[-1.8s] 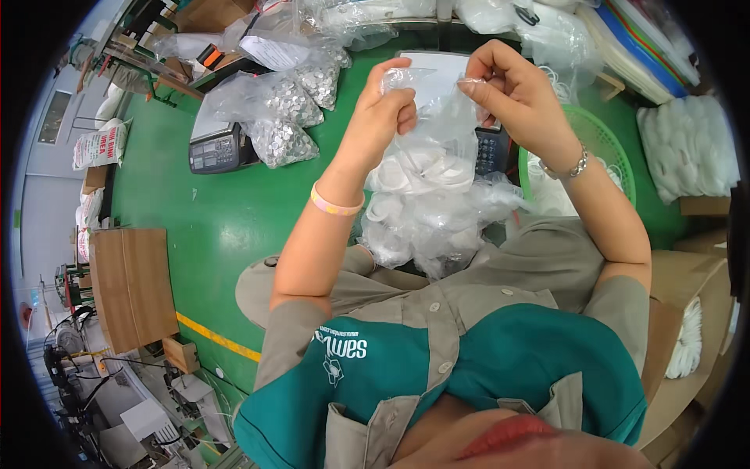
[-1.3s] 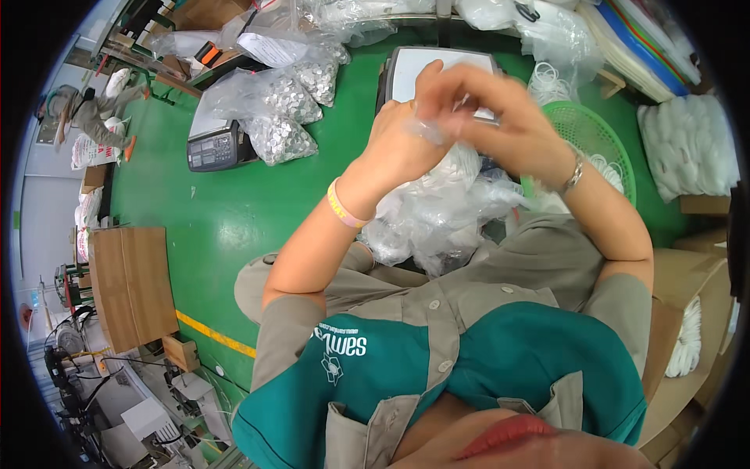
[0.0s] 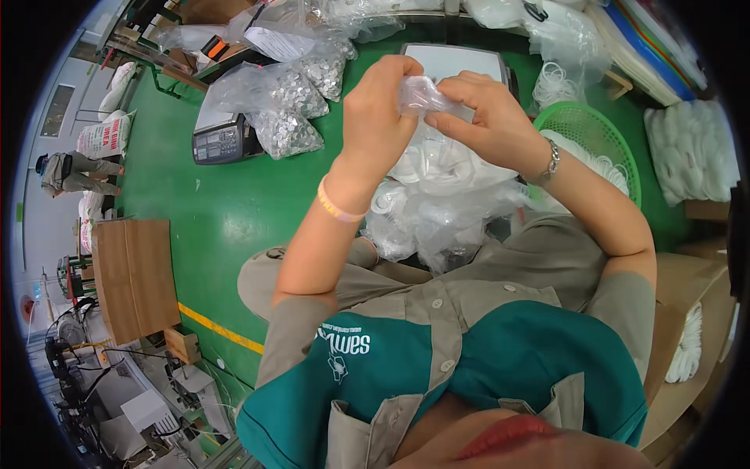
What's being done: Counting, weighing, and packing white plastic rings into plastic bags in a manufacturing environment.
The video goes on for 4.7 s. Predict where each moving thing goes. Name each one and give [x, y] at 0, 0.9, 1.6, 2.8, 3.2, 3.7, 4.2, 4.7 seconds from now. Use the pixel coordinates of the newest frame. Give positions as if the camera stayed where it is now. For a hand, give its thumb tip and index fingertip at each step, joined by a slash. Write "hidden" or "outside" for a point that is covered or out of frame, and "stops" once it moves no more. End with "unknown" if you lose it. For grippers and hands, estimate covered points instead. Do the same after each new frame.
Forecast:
clear bag of white rings: [443, 158] [443, 163] [388, 129] [388, 188] [341, 165] [280, 156] [290, 153] [375, 134]
clear bag of white rings: [448, 226] [448, 226] [448, 226] [448, 226] [448, 226] [421, 218] [423, 212] [481, 222]
left hand: [418, 86]/[414, 72] [415, 167]/[393, 109] [391, 76]/[420, 70] [431, 226]/[430, 199] [351, 155]/[350, 144] [248, 152]/[240, 141] [252, 152]/[247, 139] [365, 115]/[366, 95]
right hand: [435, 118]/[431, 101] [454, 76]/[476, 106] [425, 156]/[416, 90] [436, 217]/[415, 202] [386, 169]/[362, 131] [414, 199]/[411, 192] [448, 226]/[437, 217] [407, 165]/[397, 104]

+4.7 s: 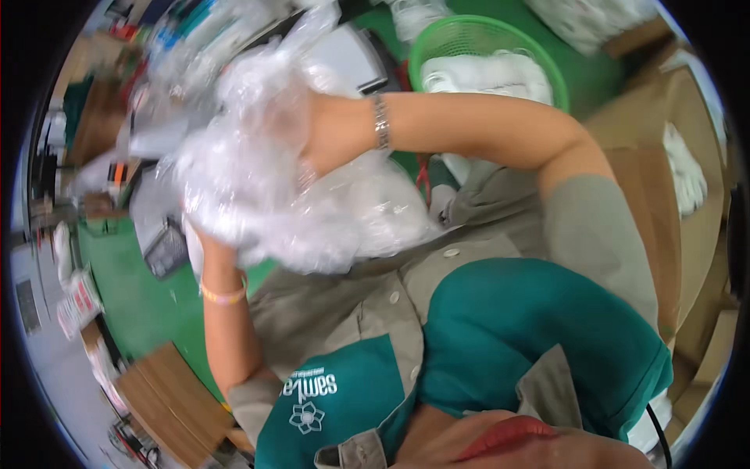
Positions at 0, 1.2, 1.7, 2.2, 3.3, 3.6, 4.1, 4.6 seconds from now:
clear bag of white rings: [246, 182] [707, 334] [659, 395] [655, 392] hidden hidden hidden hidden
clear bag of white rings: [352, 205] [698, 362] [637, 415] [634, 414] hidden hidden hidden hidden
clear plastic bag: hidden hidden hidden hidden hidden [530, 238] [522, 219] [561, 206]
left hand: [229, 172]/[222, 153] outside [493, 5]/outside [499, 71]/[512, 62] unknown

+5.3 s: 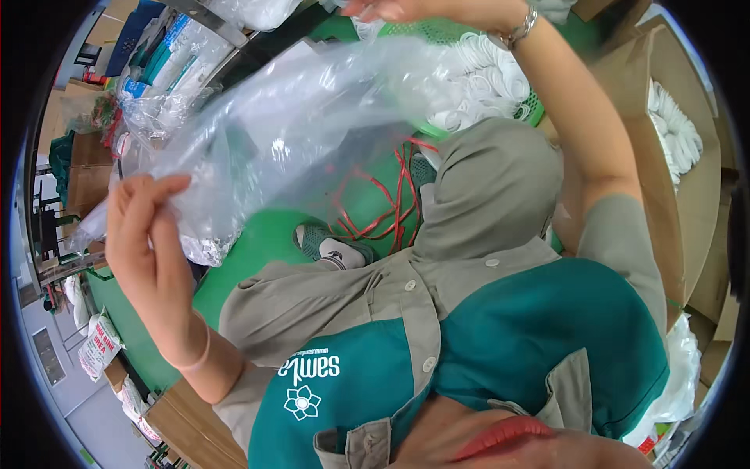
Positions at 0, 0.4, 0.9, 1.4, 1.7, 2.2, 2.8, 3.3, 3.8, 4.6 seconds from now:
clear plastic bag: [299, 129] [311, 184] [316, 142] [353, 152] [345, 144] [320, 134] [343, 105] [328, 139] [300, 95] [349, 161]
handful of white plastic rings: hidden [442, 112] [460, 113] [495, 101] [470, 121] [472, 117] [511, 62] [389, 76] [377, 111] [356, 179]
handful of white plastic rings: hidden hidden hidden hidden hidden hidden hidden hidden [437, 89] [471, 90]
left hand: [161, 202]/[170, 186] [225, 222]/[228, 211] [240, 144]/[250, 123] [263, 161]/[283, 136] [260, 146]/[274, 134] [247, 138]/[262, 97] [332, 66]/[337, 23] [353, 84]/[362, 21] [240, 41]/outside [268, 152]/[269, 98]
right hand: [391, 25]/[356, 5] [450, 128]/[435, 75] [464, 110]/[461, 95] [502, 98]/[504, 84] [464, 134]/[467, 89] [462, 121]/[460, 93] [512, 64]/[512, 53] [379, 67]/[357, 49] [338, 15]/[325, 22] [477, 105]/[478, 99]

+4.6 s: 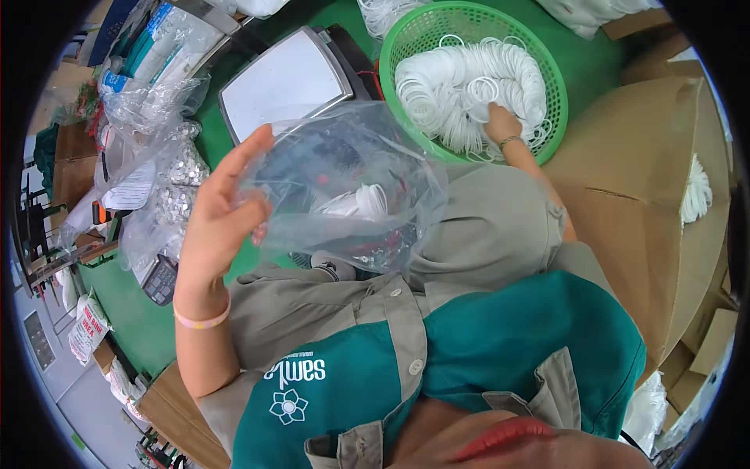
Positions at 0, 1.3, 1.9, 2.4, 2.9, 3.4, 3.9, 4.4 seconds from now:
clear plastic bag: [349, 190] [228, 90] [211, 99] [244, 82] [248, 100] stops
handful of white plastic rings: [355, 205] [241, 104] [241, 91] [265, 99] stops
handful of white plastic rings: hidden hidden hidden hidden hidden hidden [486, 124] [508, 124]
left hand: [259, 204]/[259, 130] [129, 88]/[125, 56] [98, 104]/[84, 81] [140, 91]/[128, 67] [113, 95]/[104, 90] [101, 111]/[84, 99] [80, 171]/[78, 157] [70, 178]/[72, 160]
right hand: [489, 120]/[491, 112] [251, 3]/outside outside outside outside outside [457, 114]/[480, 127] [496, 103]/[505, 99]

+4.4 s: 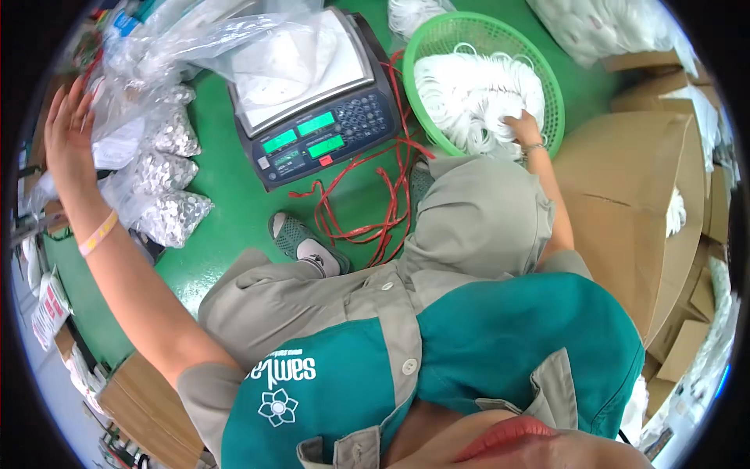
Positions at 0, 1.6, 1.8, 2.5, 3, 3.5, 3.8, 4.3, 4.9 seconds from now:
clear plastic bag: [272, 56] [254, 98] [273, 74] stops
single white plastic ring: hidden [286, 176] [286, 176] [362, 196] hidden hidden hidden hidden hidden
handful of white plastic rings: hidden hidden hidden hidden [496, 140] [495, 132] [523, 125] outside hidden
left hand: [60, 111]/[66, 93] [266, 43]/[264, 17] [289, 135]/[286, 133] [366, 208]/[366, 205] [328, 38]/[341, 18] [195, 80]/[199, 35] [210, 216]/[205, 179] [250, 237]/[253, 200] [217, 233]/[218, 200]

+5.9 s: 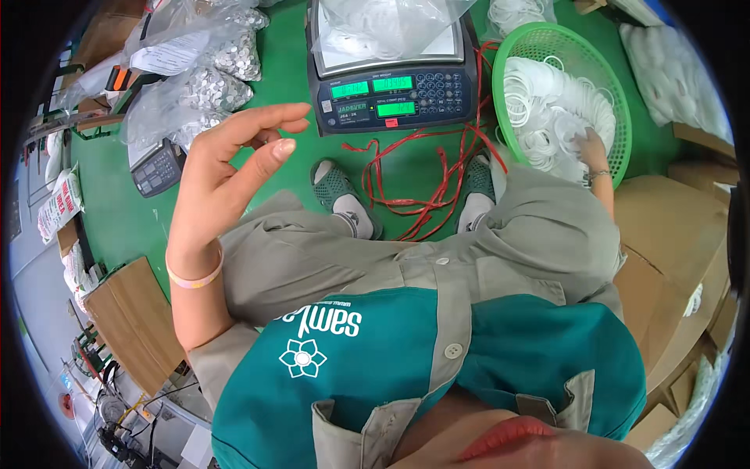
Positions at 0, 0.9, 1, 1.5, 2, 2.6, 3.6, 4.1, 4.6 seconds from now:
handful of white plastic rings: hidden hidden hidden [551, 143] [571, 137] hidden hidden hidden hidden
few white plastic rings: hidden hidden hidden hidden hidden hidden hidden outside [647, 55]
left hand: [294, 149]/[303, 112] [291, 183]/[305, 137] [282, 183]/[296, 137] [332, 155]/[345, 119] unknown
right hand: [571, 132]/[571, 130] outside [579, 6]/[577, 2] [545, 142]/[554, 139] [576, 137]/[582, 139] [590, 77]/[595, 70] outside outside [681, 81]/[680, 56]

